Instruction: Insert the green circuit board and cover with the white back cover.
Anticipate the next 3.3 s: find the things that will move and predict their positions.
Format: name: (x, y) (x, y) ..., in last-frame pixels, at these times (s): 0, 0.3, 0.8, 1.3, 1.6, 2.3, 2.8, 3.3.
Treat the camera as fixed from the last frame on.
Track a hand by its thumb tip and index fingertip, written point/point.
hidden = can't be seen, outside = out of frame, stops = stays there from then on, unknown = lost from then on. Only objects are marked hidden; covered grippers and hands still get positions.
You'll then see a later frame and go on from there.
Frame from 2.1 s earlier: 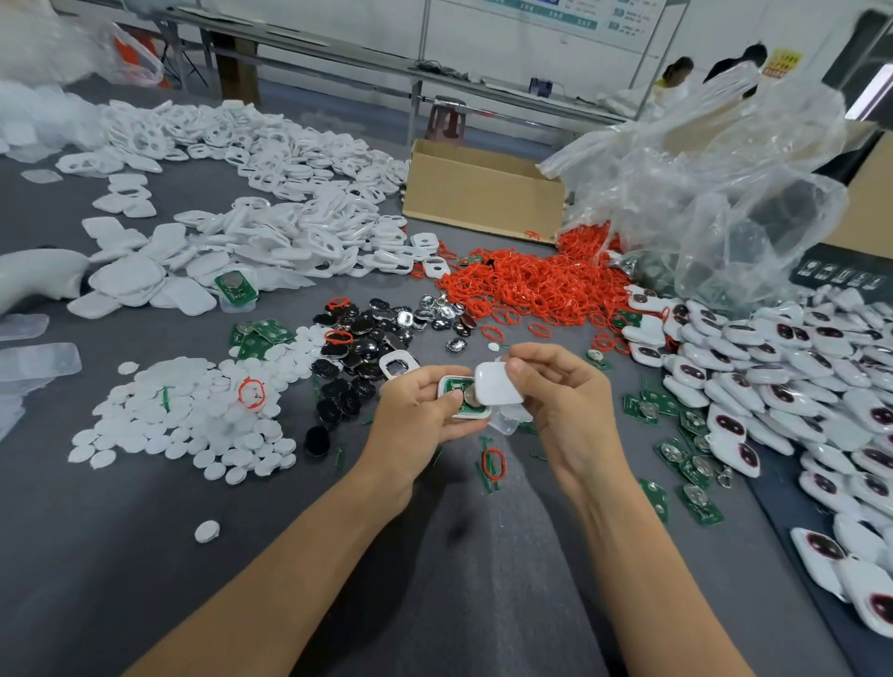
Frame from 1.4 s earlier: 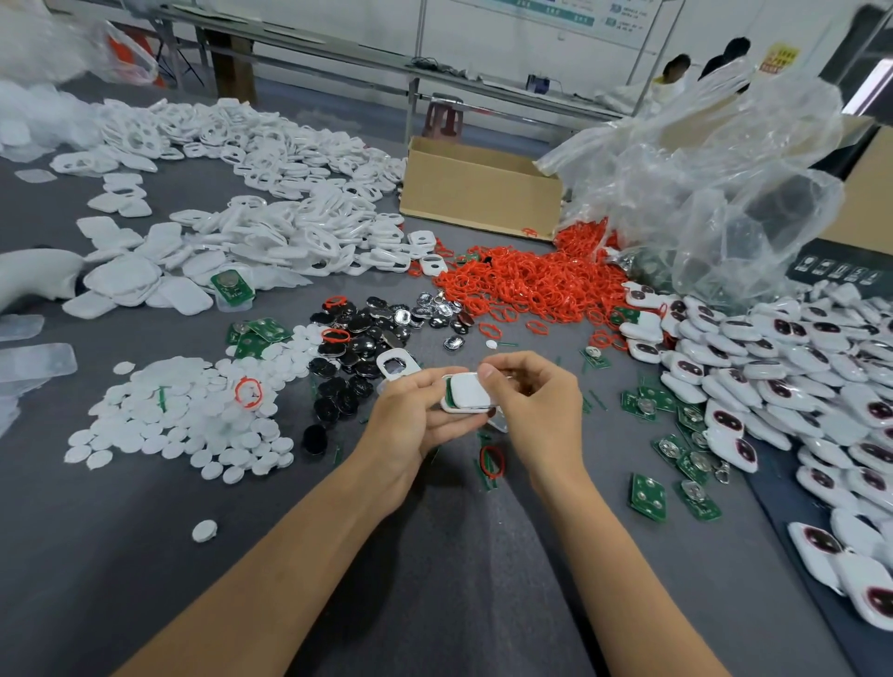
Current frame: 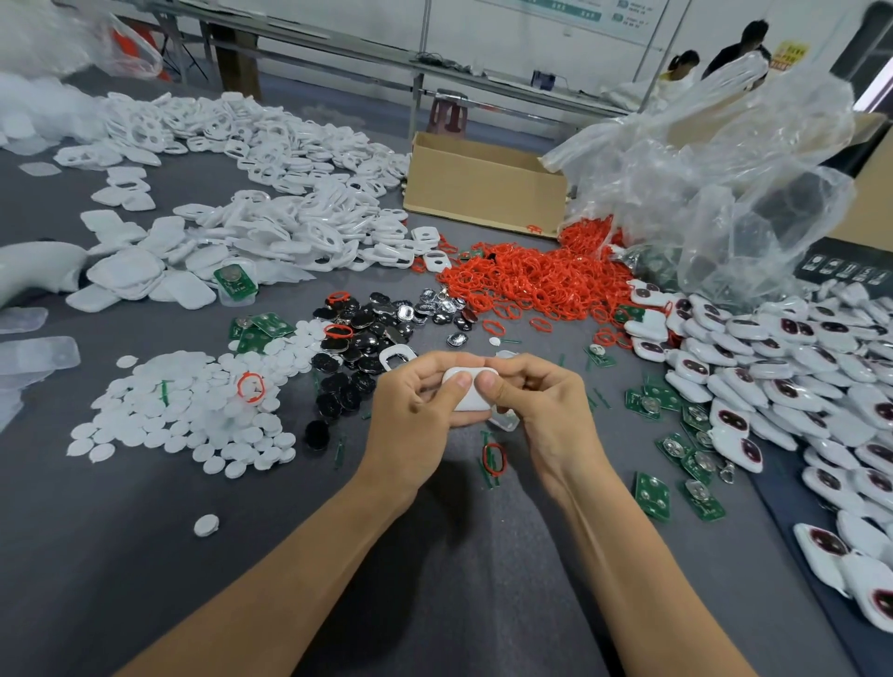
white casing with green circuit board: (466, 392) (455, 378) (458, 366) (472, 378) (479, 384) (480, 360) (472, 374) (472, 372)
white back cover: (466, 387) (456, 371) (462, 370) (469, 367) (474, 365) (485, 361) (477, 372) hidden
left hand: (466, 376)/(490, 365) (445, 357)/(465, 350) (450, 359)/(451, 338) (461, 387)/(481, 355) (466, 393)/(487, 362) (439, 354)/(464, 373) (373, 325)/(409, 338) (444, 364)/(459, 346)
right hand: (474, 381)/(479, 371) (456, 374)/(451, 349) (459, 383)/(445, 350) (473, 399)/(460, 357) (481, 405)/(463, 361) (470, 361)/(481, 342) (470, 386)/(465, 356) (471, 386)/(460, 364)

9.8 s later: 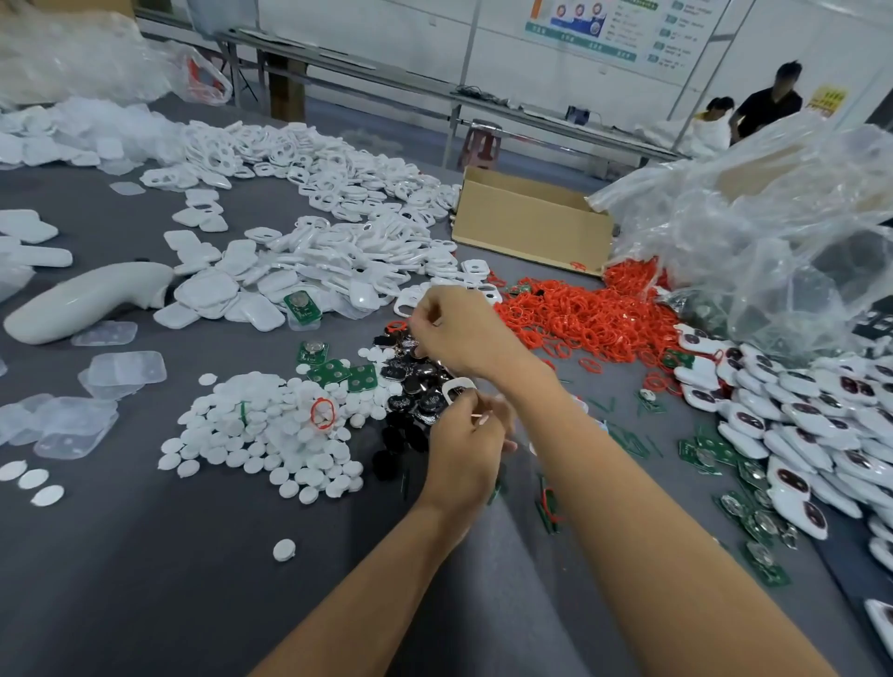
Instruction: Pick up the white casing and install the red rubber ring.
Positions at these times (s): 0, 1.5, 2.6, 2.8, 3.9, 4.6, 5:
white front casing with openings: (481, 417) (488, 419) (526, 429) (530, 430) (524, 417) (514, 420) (518, 427)
red rubber ring: hidden (541, 405) (538, 418) (539, 415) (529, 406) stops
left hand: (510, 405)/(504, 418) (526, 401)/(534, 406) (532, 434)/(541, 403) (531, 423)/(549, 405) (518, 401)/(544, 391) (511, 398)/(535, 403) (513, 403)/(537, 410)
right hand: (423, 322)/(433, 343) (538, 418)/(548, 416) (555, 408)/(540, 402) (560, 412)/(541, 400) (542, 408)/(523, 382) (526, 417)/(527, 397) (530, 417)/(528, 403)

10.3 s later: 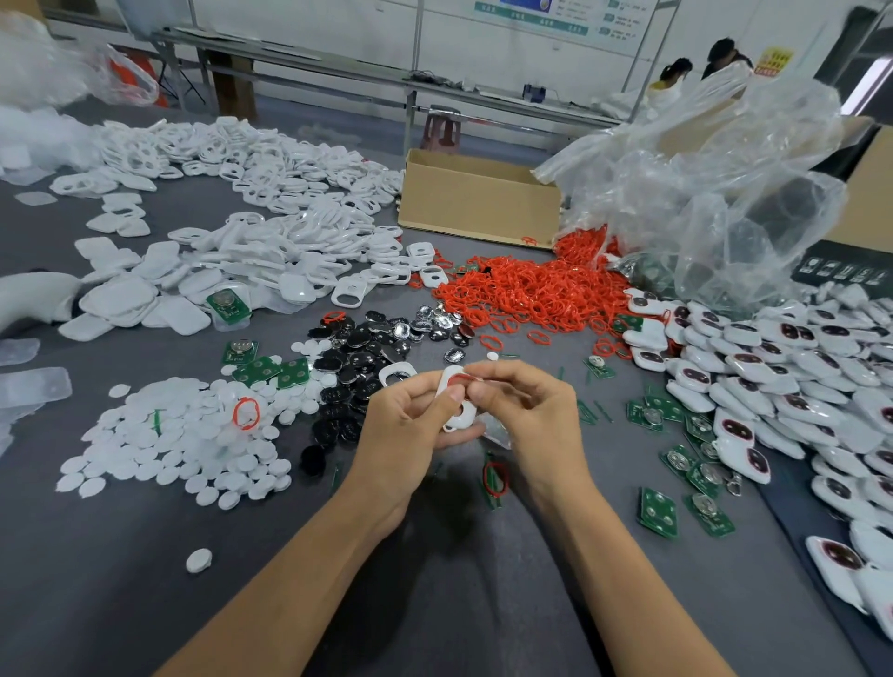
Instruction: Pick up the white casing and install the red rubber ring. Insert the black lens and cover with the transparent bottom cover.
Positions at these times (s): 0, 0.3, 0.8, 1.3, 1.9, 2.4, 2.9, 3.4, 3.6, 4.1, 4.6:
red rubber ring: (459, 384) (467, 391) (450, 378) (459, 378) (441, 387) (440, 381) (442, 380) (449, 385) (456, 389) hidden hidden
black oval lens: hidden hidden hidden hidden hidden (497, 356) (492, 366) (482, 381) (461, 389) stops
left hand: (461, 387)/(477, 375) (469, 398)/(486, 383) (450, 381)/(471, 371) (479, 391)/(480, 364) (450, 388)/(464, 377) (442, 401)/(451, 377) (444, 402)/(455, 376) (441, 407)/(460, 379) (446, 404)/(467, 377) (460, 391)/(462, 382) (464, 393)/(469, 390)
right hand: (468, 390)/(466, 363) (475, 384)/(457, 379) (477, 376)/(455, 367) (470, 383)/(462, 387) (470, 355)/(443, 341) (503, 358)/(484, 338) (502, 368)/(476, 349) (483, 383)/(488, 374) (467, 383)/(471, 377) (462, 381)/(472, 387) (461, 385)/(458, 382)

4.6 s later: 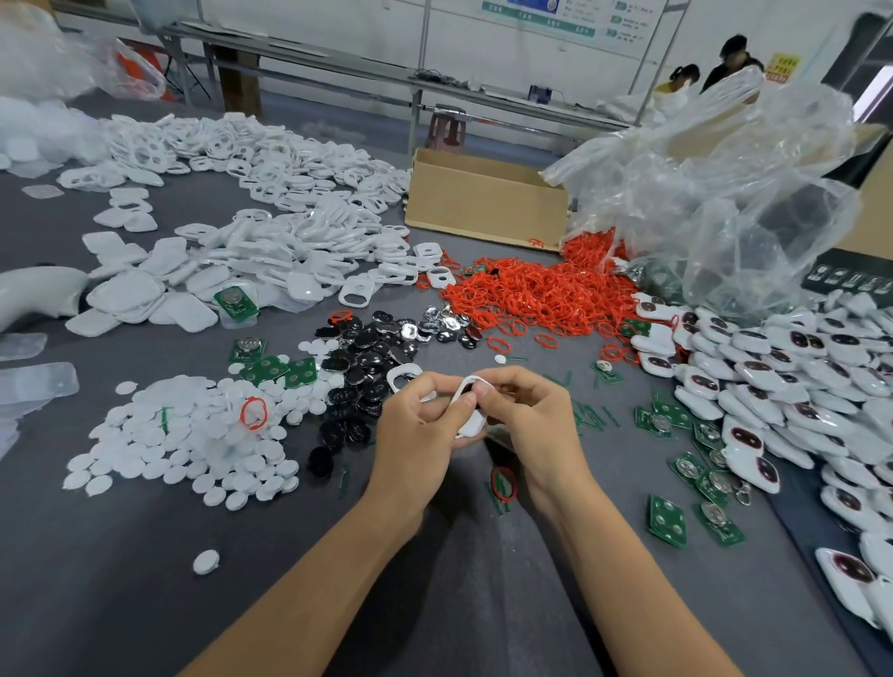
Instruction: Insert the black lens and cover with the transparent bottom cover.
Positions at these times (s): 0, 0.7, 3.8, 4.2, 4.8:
white front casing with openings: (470, 406) (464, 413) (451, 395) (456, 395) (435, 397)
black oval lens: (467, 392) (462, 400) (443, 394) (446, 395) (424, 397)
left hand: (474, 396)/(478, 393) (455, 408)/(463, 406) unknown
right hand: (470, 388)/(467, 385) (469, 402)/(467, 400) (462, 395)/(464, 381) (472, 404)/(468, 395) (469, 391)/(465, 365)

